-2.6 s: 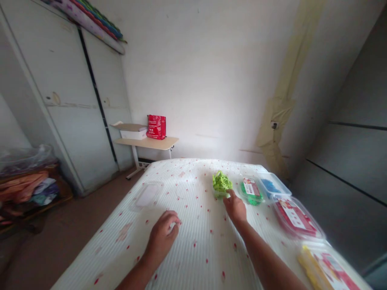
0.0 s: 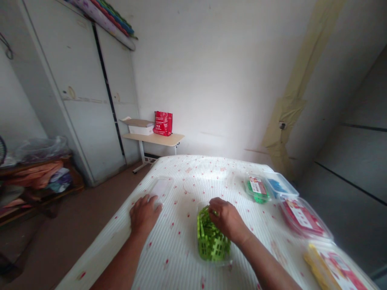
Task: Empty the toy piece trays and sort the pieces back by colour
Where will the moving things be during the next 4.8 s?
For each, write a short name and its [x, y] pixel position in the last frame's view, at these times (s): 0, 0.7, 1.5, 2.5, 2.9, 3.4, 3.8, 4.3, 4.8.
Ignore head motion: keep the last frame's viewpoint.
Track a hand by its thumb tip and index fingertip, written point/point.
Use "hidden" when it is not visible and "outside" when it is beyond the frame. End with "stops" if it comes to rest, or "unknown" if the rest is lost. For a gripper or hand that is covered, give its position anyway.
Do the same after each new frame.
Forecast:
bunch of lime green toy pieces: hidden hidden [224, 215] [228, 223] [230, 222] [231, 221] [233, 219] [244, 224] [241, 246]
left hand: [158, 204]/[156, 198] [157, 204]/[156, 198] [157, 204]/[156, 198] [204, 241]/[207, 218] [206, 232]/[209, 216] [203, 233]/[206, 213] [206, 232]/[208, 212] [199, 225]/[201, 205] [209, 230]/[216, 212]
right hand: [215, 213]/[210, 215] [212, 211]/[205, 210] [234, 215]/[228, 212] [233, 229]/[229, 228] [235, 222]/[236, 220] [233, 221]/[234, 219] [236, 219]/[239, 217] [249, 232]/[244, 226] [235, 248]/[230, 242]

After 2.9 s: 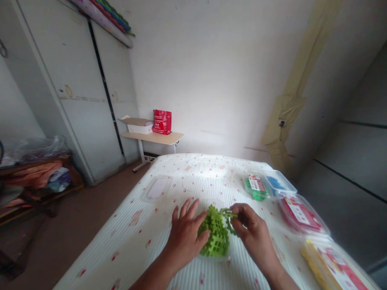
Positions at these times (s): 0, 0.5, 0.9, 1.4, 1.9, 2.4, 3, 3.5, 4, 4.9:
clear lid with red and white label: [157, 188] [157, 188] [157, 188] [157, 188] [157, 188] [157, 188] [158, 185] [171, 185] [220, 220] [216, 227]
bunch of lime green toy pieces: [229, 219] [229, 218] [232, 217] [242, 221] [240, 243] [246, 247] stops
left hand: [205, 230]/[208, 214] [202, 230]/[205, 210] [204, 229]/[207, 210] [197, 223]/[200, 203] [208, 228]/[214, 210] [174, 199]/[174, 187] [157, 197]/[160, 195] [153, 189]/[151, 182] [200, 229]/[198, 212] [195, 238]/[196, 224]
right hand: [234, 219]/[234, 217] [231, 218]/[233, 216] [234, 217]/[237, 214] [248, 229]/[243, 223] [234, 245]/[228, 239] [240, 235]/[237, 228] [250, 227]/[246, 224] [247, 221]/[243, 213] [230, 205]/[230, 195] [222, 210]/[220, 205]

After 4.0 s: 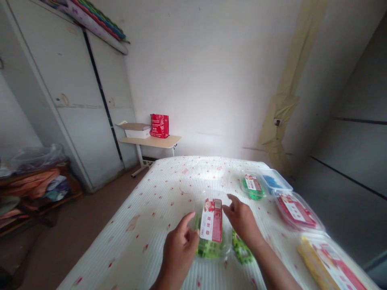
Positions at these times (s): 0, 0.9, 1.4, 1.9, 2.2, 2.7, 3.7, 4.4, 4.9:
clear lid with red and white label: [212, 221] [209, 228] [209, 229] [209, 230] [208, 231] [208, 228] [207, 229] [205, 234] [202, 232]
left hand: [196, 230]/[194, 214] [191, 240]/[192, 226] [191, 244]/[191, 216] [192, 234]/[192, 217] [195, 233]/[191, 216] [196, 230]/[203, 218] [195, 231]/[200, 214] [196, 230]/[204, 215] [192, 229]/[198, 214]
right hand: [225, 205]/[225, 196] [219, 211]/[217, 206] [216, 211]/[217, 207] [216, 212]/[216, 207] [216, 211]/[216, 207] [218, 209]/[222, 211] [221, 210]/[222, 208] [213, 207]/[215, 208] [233, 216]/[229, 214]

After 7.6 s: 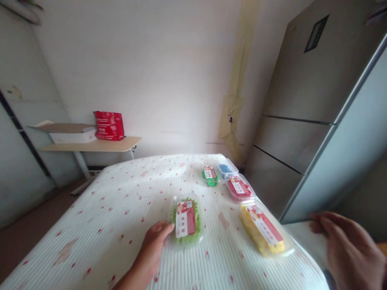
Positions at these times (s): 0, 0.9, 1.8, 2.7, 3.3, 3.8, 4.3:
clear tray of lime green pieces: [186, 221] hidden [216, 203] [212, 204] [215, 205] stops
clear lid with red and white label: [186, 217] hidden [216, 200] [211, 201] [214, 203] stops
right hand: [321, 223]/[320, 216] [222, 226]/[215, 223] [229, 221]/[223, 216] [230, 219]/[225, 213] [234, 225]/[230, 212] unknown

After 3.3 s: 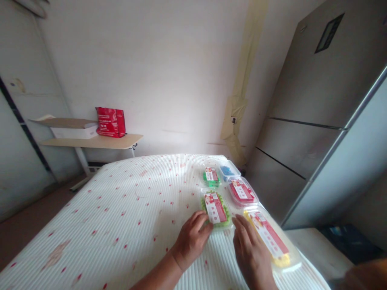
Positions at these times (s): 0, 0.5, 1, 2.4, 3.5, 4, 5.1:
clear tray of lime green pieces: [216, 209] [218, 210] [218, 210] [133, 215] [138, 206] [143, 208] [148, 211]
clear lid with red and white label: [215, 207] [218, 207] [218, 207] [133, 210] [141, 201] [146, 203] [147, 207]
left hand: [210, 226]/[214, 227] [166, 236]/[170, 231] unknown

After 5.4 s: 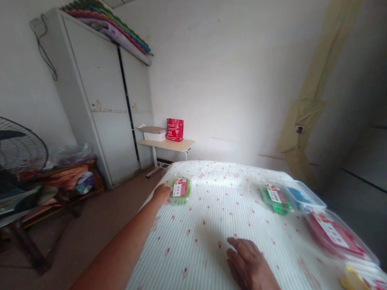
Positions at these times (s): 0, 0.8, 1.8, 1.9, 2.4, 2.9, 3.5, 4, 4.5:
lidded tray of dark green pieces: [276, 197] [273, 195] [213, 187] [205, 185] [197, 186] stops
clear tray of lime green pieces: [180, 190] [175, 184] stops
clear lid with red and white label: [180, 187] [174, 181] stops
lidded box of blue pieces: [302, 197] [302, 197] [302, 197] [302, 197] [302, 197] [302, 197] [286, 192] [227, 219] [168, 224]
left hand: [175, 187]/[172, 187] [167, 186]/[162, 183] [169, 189]/[162, 184] [169, 190]/[162, 184] [169, 189]/[161, 184] [168, 190]/[160, 184] [168, 189]/[158, 184] [158, 197]/[158, 194] [155, 212]/[159, 210]
right hand: [236, 257]/[227, 255] [268, 201]/[281, 194] [217, 197]/[214, 189] [208, 196]/[204, 188] [204, 202]/[199, 188] [279, 191]/[286, 182] [276, 192]/[284, 187] [231, 241]/[229, 212] [152, 257]/[173, 214]

